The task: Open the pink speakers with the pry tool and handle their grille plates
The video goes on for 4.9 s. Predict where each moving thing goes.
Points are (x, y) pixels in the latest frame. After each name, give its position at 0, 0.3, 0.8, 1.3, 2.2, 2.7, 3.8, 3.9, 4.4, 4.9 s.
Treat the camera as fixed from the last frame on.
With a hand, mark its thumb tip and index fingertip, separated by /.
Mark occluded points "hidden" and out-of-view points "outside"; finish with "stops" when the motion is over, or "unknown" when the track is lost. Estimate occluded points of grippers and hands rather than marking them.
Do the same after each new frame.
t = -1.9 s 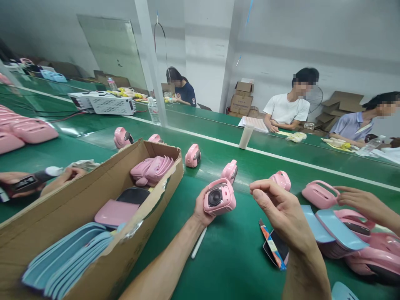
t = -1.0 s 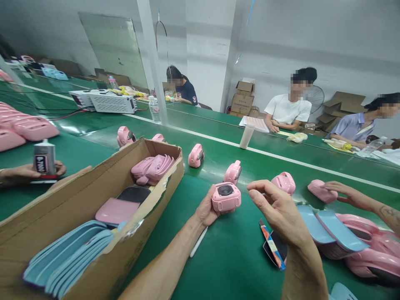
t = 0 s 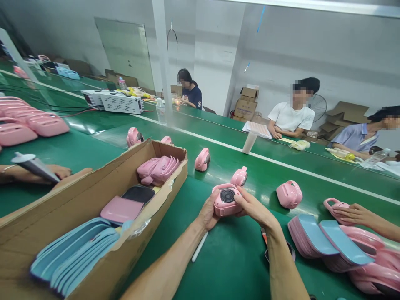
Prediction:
left hand: (220, 189)/(228, 187) (220, 189)/(227, 187) (220, 190)/(226, 185) (223, 192)/(227, 185) (223, 194)/(223, 189) (221, 194)/(219, 187) (223, 197)/(219, 189) (223, 197)/(219, 189) (221, 196)/(220, 189) (214, 193)/(219, 189)
right hand: (233, 194)/(228, 188) (235, 199)/(228, 186) (236, 201)/(229, 187) (234, 203)/(232, 183) (233, 203)/(232, 181) (231, 204)/(232, 179) (231, 211)/(231, 179) (232, 211)/(231, 180) (237, 207)/(233, 182) (239, 203)/(233, 182)

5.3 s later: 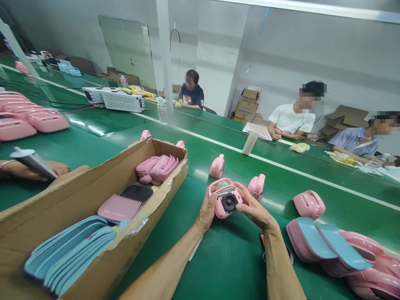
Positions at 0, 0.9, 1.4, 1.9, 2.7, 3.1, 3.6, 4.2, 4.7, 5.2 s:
pink speaker with exposed black driver: (225, 199) (225, 200) (225, 201) (225, 201) (225, 201) (226, 201) (225, 202) (226, 204) (228, 205) (228, 209)
left hand: (214, 193)/(218, 190) (218, 193)/(219, 190) (217, 193)/(220, 191) (217, 193)/(220, 191) (217, 193)/(220, 191) (217, 193)/(220, 191) (219, 194)/(220, 191) (217, 193)/(222, 192) (220, 200)/(223, 190) (220, 199)/(224, 194)
right hand: (236, 206)/(232, 183) (235, 204)/(232, 186) (234, 204)/(233, 186) (235, 205)/(232, 187) (234, 203)/(233, 187) (234, 203)/(232, 187) (235, 199)/(233, 187) (236, 197)/(236, 191) (237, 199)/(236, 191) (235, 202)/(231, 194)

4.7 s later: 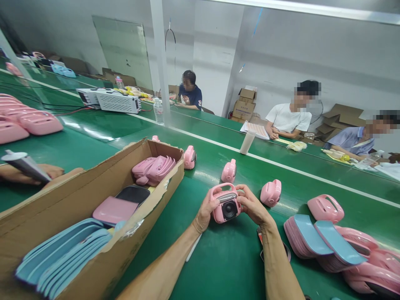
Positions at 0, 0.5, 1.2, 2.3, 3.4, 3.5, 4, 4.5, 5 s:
pink speaker with exposed black driver: (226, 205) (226, 208) (224, 209) (226, 216) (227, 224) stops
pink grille plate with black backing: (279, 254) (279, 254) (279, 254) (279, 254) (279, 254) (279, 254) (279, 259) outside outside
slim red and blue packet: (260, 238) (260, 238) (260, 238) hidden (267, 241) (268, 240) (245, 253) stops
right hand: (234, 198)/(234, 191) (233, 201)/(229, 194) (241, 210)/(231, 193) (233, 201)/(230, 198) (277, 255)/(281, 259) (273, 257)/(279, 263) (287, 251)/(294, 267) (270, 289)/(269, 295) outside

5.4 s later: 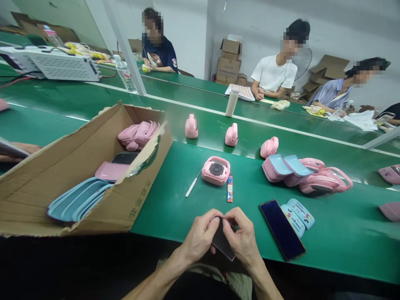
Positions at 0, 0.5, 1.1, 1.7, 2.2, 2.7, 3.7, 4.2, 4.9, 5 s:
pink grille plate with black backing: (223, 238) (213, 285) (221, 272) (221, 271) (219, 270) (220, 271) (216, 271) (217, 273) (223, 202) (227, 193)
left hand: (221, 217)/(225, 222) (214, 258)/(216, 265) (226, 250)/(227, 258) (227, 249)/(226, 258) (227, 251)/(226, 258) (228, 250)/(227, 260) (225, 250)/(223, 258) (224, 260)/(226, 256) (229, 197)/(231, 185) (232, 202)/(232, 178)
right hand: (226, 219)/(224, 225) (219, 261)/(220, 270) (226, 252)/(225, 251) (227, 248)/(226, 250) (226, 249)/(225, 249) (234, 252)/(226, 257) (228, 250)/(224, 257) (236, 262)/(224, 257) (246, 200)/(236, 191) (248, 192)/(238, 186)

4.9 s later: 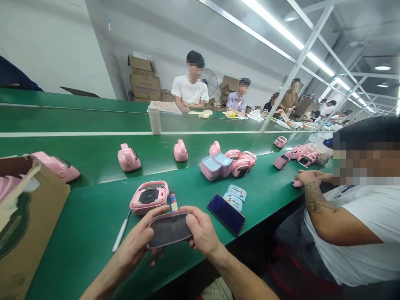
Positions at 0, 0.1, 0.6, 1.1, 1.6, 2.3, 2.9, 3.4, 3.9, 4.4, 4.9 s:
pink grille plate with black backing: (170, 230) (171, 218) (144, 199) (139, 203) (144, 204) (145, 203) (145, 202) (147, 202) (134, 215) (138, 228) (144, 230)
left hand: (158, 224)/(169, 208) (165, 226)/(167, 201) (144, 205)/(142, 188) (135, 210)/(136, 193) (143, 208)/(141, 194) (144, 205)/(137, 192) (146, 206)/(135, 192) (146, 211)/(137, 194) (124, 205)/(133, 195) (137, 213)/(146, 204) (143, 215)/(151, 207)
right hand: (184, 215)/(177, 211) (185, 206)/(178, 205) (165, 192)/(164, 182) (144, 211)/(146, 188) (151, 213)/(155, 190) (149, 212)/(157, 188) (153, 210)/(159, 187) (155, 212)/(158, 189) (152, 225)/(153, 201) (158, 213)/(155, 216) (153, 212)/(157, 217)

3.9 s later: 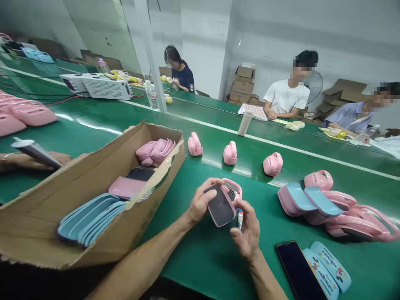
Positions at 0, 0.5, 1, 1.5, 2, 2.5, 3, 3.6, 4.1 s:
pink grille plate with black backing: (220, 205) (220, 219) (222, 224) (219, 220) (167, 257) (185, 253) (194, 257) (206, 262) (187, 261)
white-handled pry tool: hidden hidden hidden hidden (195, 203) (230, 247) (221, 270) (206, 266) (192, 262)
left hand: (218, 192)/(223, 184) (224, 206)/(231, 201) (227, 211)/(233, 207) (219, 204)/(222, 203) (170, 236)/(174, 240) (197, 233)/(189, 236) (203, 245)/(200, 241) outside/(208, 232) (191, 298)/(200, 228)
right hand: (233, 228)/(237, 202) (237, 216)/(232, 216) (232, 212)/(233, 217) (230, 211)/(231, 216) (189, 227)/(194, 223) (228, 248)/(230, 239) (233, 244)/(227, 265) (231, 244)/(228, 272) (214, 236)/(209, 264)

